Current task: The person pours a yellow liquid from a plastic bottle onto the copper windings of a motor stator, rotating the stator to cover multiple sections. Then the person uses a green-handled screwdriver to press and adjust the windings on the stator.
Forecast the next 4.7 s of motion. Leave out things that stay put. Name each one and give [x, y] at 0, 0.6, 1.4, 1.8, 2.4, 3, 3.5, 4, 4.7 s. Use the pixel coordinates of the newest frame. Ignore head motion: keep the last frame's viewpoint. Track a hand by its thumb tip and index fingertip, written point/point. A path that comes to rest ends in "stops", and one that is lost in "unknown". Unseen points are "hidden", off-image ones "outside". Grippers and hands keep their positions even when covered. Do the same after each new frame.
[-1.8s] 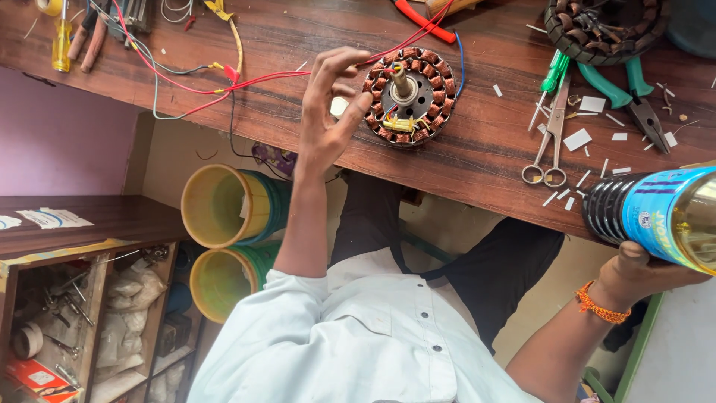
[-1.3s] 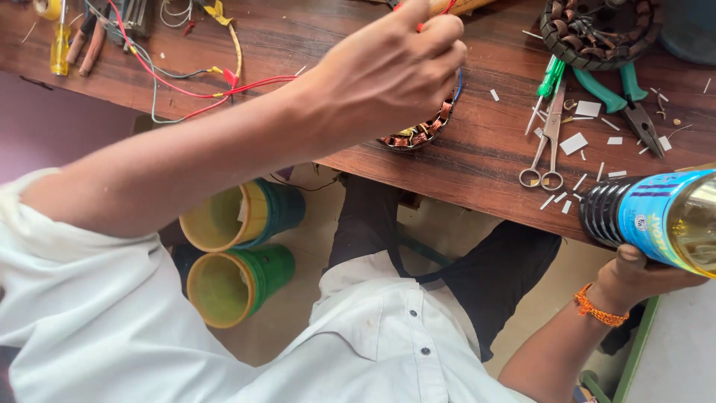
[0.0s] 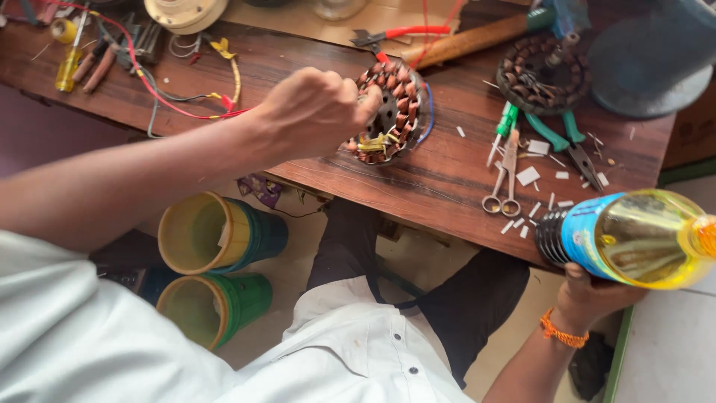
motor stator with bright copper windings: [386, 112] [334, 258] [418, 304] [425, 291] [437, 277] [482, 310] [579, 394] outside [563, 171]
plastic bottle with blue label and yellow spout: [626, 237] [648, 230] [619, 244] stops
cream plastic spool: [185, 11] [185, 11] hidden hidden hidden hidden hidden [442, 92] [487, 182]
left hand: [337, 118]/[354, 88] [326, 268]/[331, 250] [408, 306]/[421, 287] [416, 299]/[426, 280] [419, 290]/[431, 255] [452, 311]/[483, 277] unknown
right hand: [569, 270]/[661, 246] [620, 261]/outside [529, 317]/[474, 258] [495, 311]/[467, 248] [498, 351]/[495, 236] [491, 353]/[533, 254] [566, 383]/[645, 314] outside [531, 238]/[558, 121]

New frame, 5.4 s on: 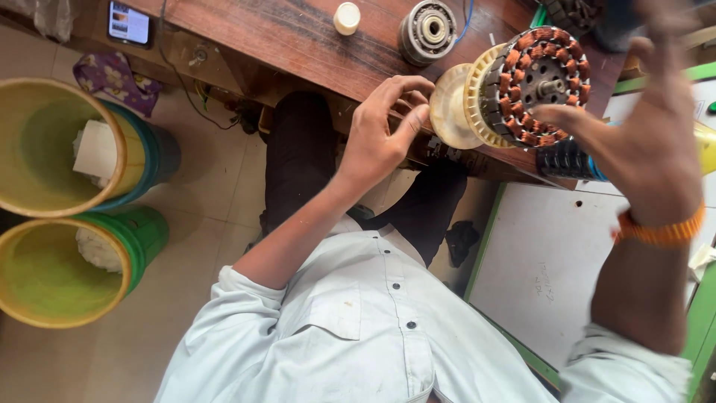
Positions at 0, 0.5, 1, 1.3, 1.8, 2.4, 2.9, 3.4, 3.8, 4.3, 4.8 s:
motor stator with bright copper windings: [540, 87] [508, 84] [505, 82] [515, 84] [527, 88] [534, 90] [542, 94] [545, 96] [542, 94] [539, 94] [534, 93]
plastic bottle with blue label and yellow spout: [593, 160] [593, 160] [619, 141] [631, 150] [685, 156] [655, 122] [644, 126] [644, 133] [646, 145] [656, 154] [664, 158]
cream plastic spool: [475, 103] [477, 103] [470, 101] [473, 102] [483, 96] [487, 98] [471, 90] [467, 91] [478, 88] stops
left hand: [425, 110]/[428, 85] [452, 141]/[445, 38] [450, 134]/[455, 12] [467, 146]/[469, 41] [484, 155]/[474, 25] [515, 170]/[494, 41] [529, 170]/[509, 70] [539, 171]/[513, 78] [522, 164]/[492, 85] [500, 145]/[477, 81] [509, 162]/[481, 89]
right hand: [549, 137]/[638, 37] [593, 204]/[697, 194] [571, 153]/[633, 120] [596, 156]/[665, 138] [617, 196]/[700, 131] [613, 166]/[664, 73] [619, 176]/[659, 81] [616, 182]/[654, 92] [617, 193]/[658, 107] [624, 203]/[669, 120] [630, 200]/[678, 126]

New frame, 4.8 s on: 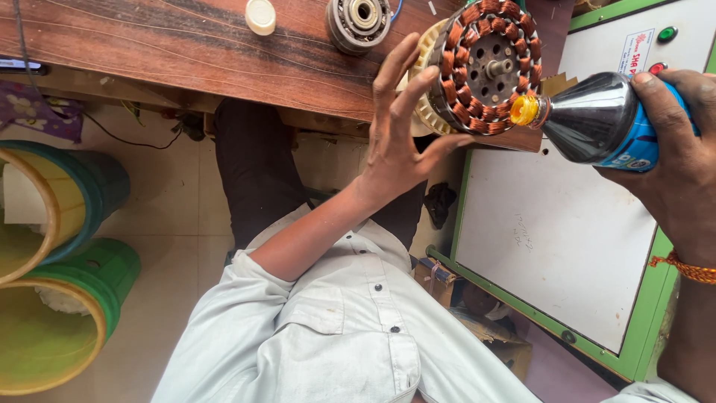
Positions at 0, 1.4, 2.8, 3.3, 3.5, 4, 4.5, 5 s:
plastic bottle with blue label and yellow spout: [626, 123] [636, 91] [641, 63] [638, 56] [637, 52] [639, 43] [640, 36] [638, 27]
left hand: [473, 142]/[430, 76] [446, 128]/[406, 65] [475, 144]/[442, 83] [472, 140]/[426, 83] [464, 121]/[433, 84] [475, 133]/[443, 85] [475, 133]/[441, 84] [477, 134]/[442, 78]
right hand: [596, 157]/[637, 80] [605, 120]/[659, 63] [621, 100]/[671, 39] [614, 95]/[667, 32] [619, 93]/[671, 27] [627, 87]/[676, 20] [617, 90]/[677, 13] [615, 83]/[666, 7]

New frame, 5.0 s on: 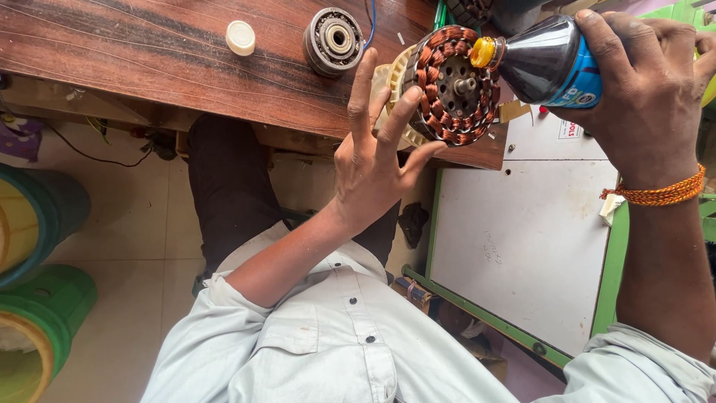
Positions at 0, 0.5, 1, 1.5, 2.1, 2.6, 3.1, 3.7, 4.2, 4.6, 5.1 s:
plastic bottle with blue label and yellow spout: [577, 62] [576, 54] [573, 43] [568, 32] [563, 30] [563, 31] [563, 36] [564, 41] [569, 51] [571, 64] [574, 89]
left hand: [446, 151]/[413, 98] [449, 154]/[416, 93] [457, 157]/[423, 90] [438, 131]/[408, 77] [442, 133]/[425, 93] [451, 151]/[437, 103] [459, 156]/[439, 92] [460, 157]/[439, 100] [450, 139]/[443, 108] [439, 122]/[431, 97] [471, 163]/[447, 96]
right hand: [563, 108]/[598, 45] [562, 97]/[593, 37] [563, 88]/[591, 23] [565, 77]/[585, 7] [562, 70]/[580, 1] [561, 75]/[581, 9] [558, 85]/[581, 15] [579, 89]/[584, 19] [573, 93]/[586, 30] [569, 105]/[588, 43] [567, 124]/[580, 65]

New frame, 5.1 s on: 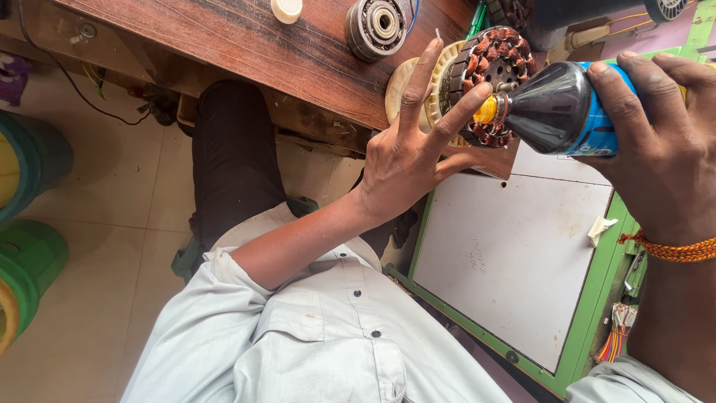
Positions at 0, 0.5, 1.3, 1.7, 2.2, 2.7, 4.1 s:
plastic bottle with blue label and yellow spout: [595, 109] [593, 136] [603, 147] [611, 136] [621, 111] [621, 78] [618, 77]
left hand: [487, 167]/[486, 95] [471, 145]/[474, 96] [452, 134]/[444, 89] [451, 136]/[439, 90] [450, 137]/[439, 88] [449, 133]/[438, 84] [444, 147]/[444, 77]
right hand: [581, 142]/[608, 86] [568, 166]/[601, 107] [578, 172]/[620, 127] [588, 160]/[633, 119] [595, 142]/[642, 95] [596, 113]/[646, 62] [589, 113]/[646, 59]

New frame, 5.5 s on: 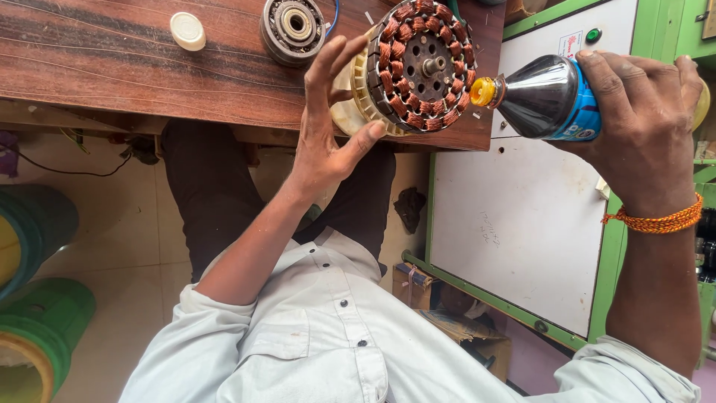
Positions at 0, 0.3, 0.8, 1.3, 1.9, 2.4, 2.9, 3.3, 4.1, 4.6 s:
motor stator with bright copper windings: [423, 66] [423, 68] [426, 67] [427, 65] [430, 65] [433, 64] [437, 63] [441, 58] [452, 52] [453, 53]
plastic bottle with blue label and yellow spout: [582, 100] [580, 106] [575, 114] [573, 114] [571, 114] [576, 110] [578, 105] [575, 96] [586, 84] [591, 94]
cream plastic spool: [360, 92] [367, 96] [366, 87] [365, 87] [370, 85] [374, 85] [380, 81] [384, 80] [403, 75] [397, 75]
left hand: [383, 127]/[332, 49] [369, 86]/[360, 49] [387, 114]/[356, 52] [391, 110]/[373, 71] [385, 88]/[373, 62] [390, 90]/[374, 60] [397, 97]/[369, 53] [418, 109]/[373, 53] [415, 77]/[391, 46] [433, 95]/[375, 36]
right hand: [549, 136]/[593, 78] [550, 139]/[592, 85] [549, 147]/[584, 89] [550, 150]/[583, 90] [554, 149]/[585, 89] [562, 148]/[591, 87] [564, 149]/[592, 82] [562, 142]/[592, 71] [572, 133]/[598, 58] [573, 141]/[607, 69]

